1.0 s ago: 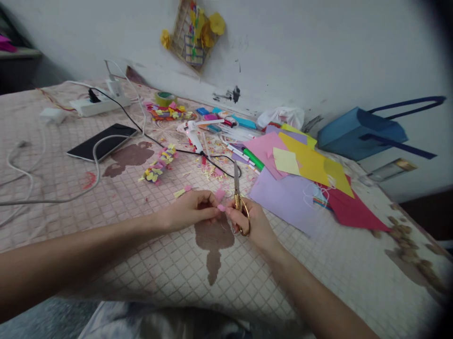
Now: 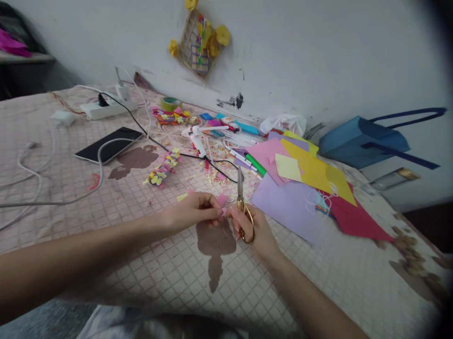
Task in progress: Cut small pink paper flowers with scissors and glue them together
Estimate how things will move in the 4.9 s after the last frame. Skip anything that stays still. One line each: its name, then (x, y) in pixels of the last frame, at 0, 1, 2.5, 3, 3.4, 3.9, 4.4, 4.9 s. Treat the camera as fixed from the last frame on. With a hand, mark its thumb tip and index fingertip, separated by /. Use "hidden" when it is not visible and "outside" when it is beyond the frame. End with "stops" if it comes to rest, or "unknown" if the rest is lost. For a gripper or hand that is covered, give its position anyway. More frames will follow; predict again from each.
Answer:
gold-handled scissors: (241, 205) (235, 217) (235, 216) (240, 215) (241, 212) (246, 207) (252, 201) (258, 198)
small pink paper petal: (224, 212) (217, 192) (218, 192) (209, 187) (191, 192) hidden hidden hidden
small folded pink paper piece: hidden (215, 208) (215, 208) (215, 208) (215, 208) (215, 208) (201, 210) (200, 214)
left hand: (226, 213)/(220, 216) (220, 193)/(215, 198) (217, 189)/(212, 193) (212, 186)/(207, 188) (198, 183)/(197, 186) (213, 198)/(216, 198) (213, 196)/(211, 199) (226, 182)/(225, 184)
right hand: (233, 209)/(230, 221) (230, 221)/(233, 238) (232, 222)/(235, 238) (236, 218)/(239, 235) (237, 215)/(238, 231) (242, 209)/(240, 224) (249, 202)/(245, 219) (255, 198)/(249, 215)

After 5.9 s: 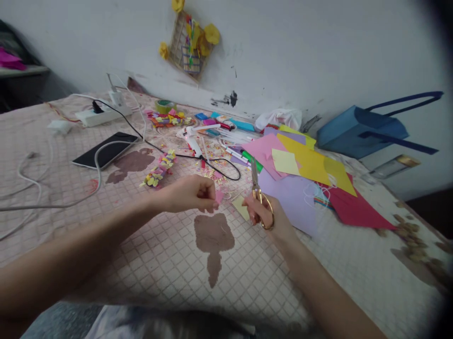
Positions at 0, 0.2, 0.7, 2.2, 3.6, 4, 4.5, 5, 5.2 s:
gold-handled scissors: (257, 192) (242, 197) (241, 199) (244, 199) (233, 207) (233, 207) (233, 207) (237, 205) (243, 200)
small folded pink paper piece: (215, 205) (222, 209) (224, 212) (226, 205) (219, 185) (219, 185) (220, 186) (221, 187) (225, 196)
left hand: (217, 207)/(211, 206) (225, 211)/(219, 211) (229, 216)/(229, 209) (232, 206)/(226, 213) (221, 183)/(216, 189) (222, 184)/(217, 190) (222, 184)/(217, 189) (222, 186)/(219, 192) (225, 195)/(223, 199)
right hand: (247, 198)/(245, 208) (231, 210)/(232, 214) (229, 212)/(230, 216) (232, 210)/(233, 215) (231, 212)/(229, 229) (231, 212)/(230, 228) (231, 212)/(233, 230) (233, 208)/(234, 224) (234, 207)/(234, 217)

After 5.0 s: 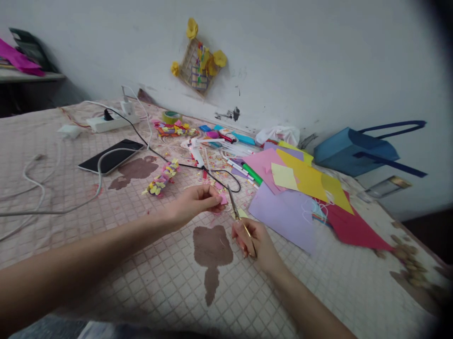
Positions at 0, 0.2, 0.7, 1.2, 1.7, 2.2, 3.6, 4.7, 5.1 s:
gold-handled scissors: (238, 218) (244, 213) (252, 210) (250, 211) (249, 212) (249, 212) (234, 221) (247, 213) (246, 211)
small folded pink paper piece: (224, 200) (227, 208) (233, 218) (233, 219) (231, 224) (231, 220) (222, 197) (227, 210) (229, 222)
left hand: (225, 199)/(221, 204) (227, 208)/(224, 211) (225, 219)/(231, 220) (232, 215)/(230, 225) (231, 220)/(230, 217) (233, 221)/(228, 223) (223, 197)/(219, 201) (229, 213)/(225, 213) (231, 228)/(230, 220)
right hand: (234, 221)/(234, 238) (235, 220)/(235, 230) (236, 222)/(234, 218) (236, 224)/(237, 226) (235, 222)/(234, 223) (240, 217)/(236, 228) (231, 227)/(232, 244) (235, 222)/(234, 226) (233, 223)/(235, 229)

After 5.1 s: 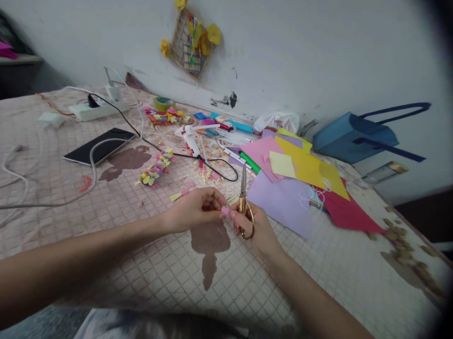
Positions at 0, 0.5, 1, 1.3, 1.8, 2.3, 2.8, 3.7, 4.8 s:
gold-handled scissors: (243, 200) (240, 201) (237, 201) (242, 199) (243, 200) (231, 209) (231, 211) (230, 211) (233, 207)
small folded pink paper piece: (225, 211) (226, 210) (228, 213) (225, 213) (225, 209) (217, 190) (217, 189) (216, 188) (223, 201)
left hand: (228, 217)/(226, 208) (226, 200)/(225, 208) (228, 212)/(226, 212) (226, 212)/(222, 212) (227, 207)/(221, 212) (218, 186)/(214, 192) (218, 186)/(214, 192) (218, 185)/(214, 190) (225, 198)/(221, 204)
right hand: (230, 212)/(231, 217) (230, 214)/(230, 218) (229, 216)/(232, 221) (231, 210)/(232, 217) (236, 205)/(230, 217) (229, 215)/(229, 231) (227, 217)/(230, 233) (226, 218)/(233, 234) (233, 208)/(223, 227)

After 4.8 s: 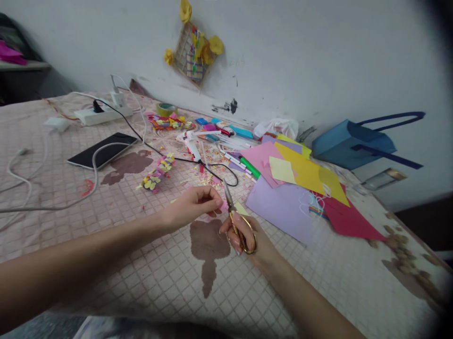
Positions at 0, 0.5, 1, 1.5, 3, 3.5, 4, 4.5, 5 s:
gold-handled scissors: (233, 213) (237, 210) (230, 214) (230, 216) (244, 205) (241, 206) (233, 212) (231, 215) (231, 216)
small folded pink paper piece: (224, 206) (223, 208) (218, 195) (218, 195) (228, 220) (226, 223) (220, 200) (218, 195) (218, 194)
left hand: (225, 204)/(221, 209) (226, 205)/(220, 211) (219, 192)/(215, 197) (219, 192)/(215, 197) (227, 214)/(226, 218) (229, 222)/(224, 227) (223, 199)/(218, 204) (221, 194)/(217, 200) (220, 194)/(216, 199)
right hand: (233, 213)/(224, 233) (233, 214)/(226, 227) (227, 220)/(225, 237) (227, 220)/(226, 237) (232, 216)/(234, 223) (230, 217)/(230, 224) (232, 217)/(227, 235) stops

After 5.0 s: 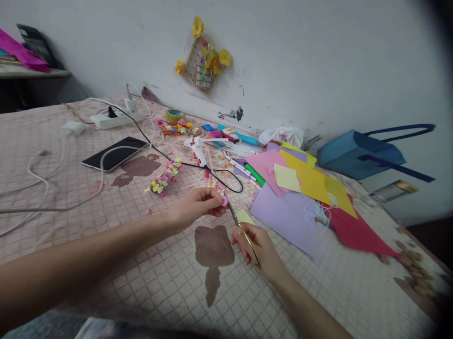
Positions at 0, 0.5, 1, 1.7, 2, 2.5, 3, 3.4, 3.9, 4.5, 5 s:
gold-handled scissors: (237, 223) (237, 223) (238, 223) (245, 217) (244, 217) (249, 215) (237, 222) (237, 223) (237, 223) (244, 218) (244, 218)
small folded pink paper piece: (224, 201) (224, 200) (223, 199) (227, 209) (228, 209) (232, 222) (226, 203) (226, 202) (225, 202) (230, 231) (227, 252)
left hand: (227, 200)/(223, 205) (226, 199)/(222, 203) (226, 199)/(221, 203) (229, 207)/(225, 211) (230, 208)/(225, 214) (236, 224)/(229, 228) (228, 203)/(224, 208) (229, 203)/(224, 207) (229, 202)/(224, 207) (233, 235)/(228, 236) (230, 227)/(227, 230)
right hand: (234, 227)/(234, 245) (234, 228)/(236, 245) (234, 228)/(237, 245) (240, 222)/(233, 234) (237, 225)/(233, 235) (235, 226)/(236, 232) (234, 227)/(232, 244) (234, 229)/(235, 246) (234, 230)/(237, 247) (232, 232)/(233, 235) (234, 232)/(234, 236)

